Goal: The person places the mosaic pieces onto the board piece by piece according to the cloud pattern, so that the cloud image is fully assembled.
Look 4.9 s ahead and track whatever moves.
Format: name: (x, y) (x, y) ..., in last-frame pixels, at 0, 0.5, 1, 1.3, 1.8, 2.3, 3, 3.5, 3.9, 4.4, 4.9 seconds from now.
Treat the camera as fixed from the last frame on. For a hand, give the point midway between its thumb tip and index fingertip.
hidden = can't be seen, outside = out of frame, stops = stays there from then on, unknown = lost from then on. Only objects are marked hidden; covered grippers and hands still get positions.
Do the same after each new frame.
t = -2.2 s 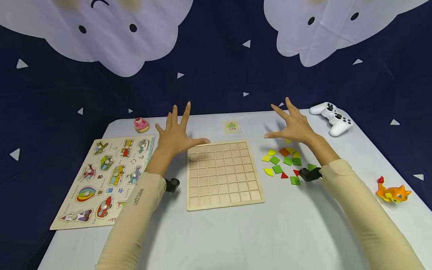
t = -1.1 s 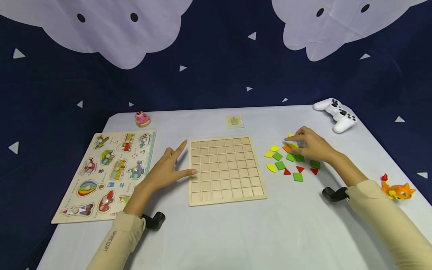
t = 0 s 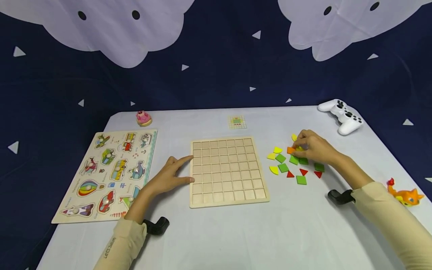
orange square tile: (291, 150) (282, 146) (254, 147) (242, 149) (228, 150) (223, 151) stops
right hand: (294, 153) (286, 148) (257, 148) (245, 150) (231, 151) (226, 153) (225, 152) (253, 142) (289, 134) (296, 138) (296, 140)

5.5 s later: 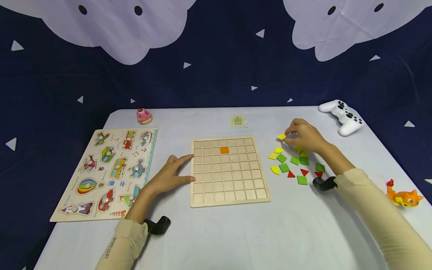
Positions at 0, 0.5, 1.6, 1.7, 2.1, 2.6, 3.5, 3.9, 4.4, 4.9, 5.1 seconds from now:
yellow quarter-circle tile: (281, 137) (255, 140) (221, 147) (219, 148) (215, 150) stops
yellow quarter-circle tile: (273, 156) (273, 156) (273, 156) (273, 156) (273, 156) (273, 156) (273, 156) (273, 156) (272, 156) (269, 154) (263, 153)
right hand: (286, 139) (260, 142) (225, 150) (223, 151) (218, 152) (216, 151) (257, 151) (270, 156) (276, 158) (273, 156) (266, 155)

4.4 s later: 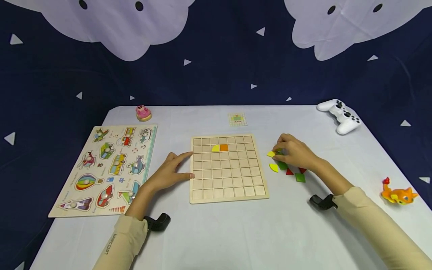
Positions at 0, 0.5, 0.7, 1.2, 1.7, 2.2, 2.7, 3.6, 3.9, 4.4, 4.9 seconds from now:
yellow quarter-circle tile: (271, 154) (268, 152) (262, 151) (240, 151) (224, 155) (213, 154) (207, 156) stops
right hand: (275, 156) (272, 154) (265, 153) (244, 153) (228, 155) (217, 155) (209, 156) (210, 155) (230, 149) (256, 158) (267, 164)

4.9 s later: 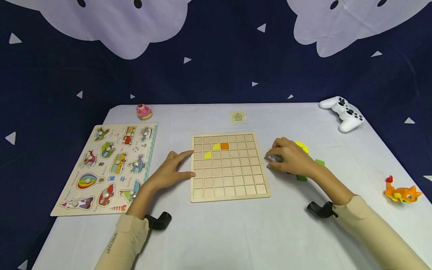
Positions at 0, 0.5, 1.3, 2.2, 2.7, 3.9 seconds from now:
yellow quarter-circle tile: (275, 166) (276, 165) (268, 161) (222, 160) (208, 162) (207, 162)
right hand: (268, 162) (279, 167) (271, 163) (226, 163) (211, 164) (212, 162)

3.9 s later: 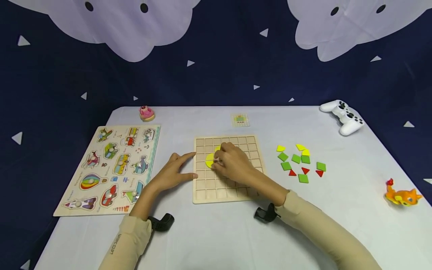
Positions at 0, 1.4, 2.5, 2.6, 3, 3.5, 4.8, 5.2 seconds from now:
yellow quarter-circle tile: (281, 148) (281, 148) (280, 144) (279, 144) (276, 143) (259, 145) (235, 146) (233, 147)
right hand: (215, 163) (284, 153) (281, 147) (281, 147) (277, 145) (260, 147) (236, 148) (235, 149)

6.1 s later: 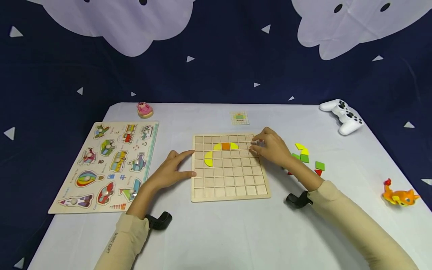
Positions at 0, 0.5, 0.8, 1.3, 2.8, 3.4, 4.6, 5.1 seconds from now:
yellow quarter-circle tile: (300, 146) (300, 146) (300, 146) (299, 146) (270, 146) (260, 148) (245, 151) (242, 152)
right hand: (252, 144) (288, 143) (299, 146) (302, 148) (273, 149) (262, 151) (247, 154) (246, 156)

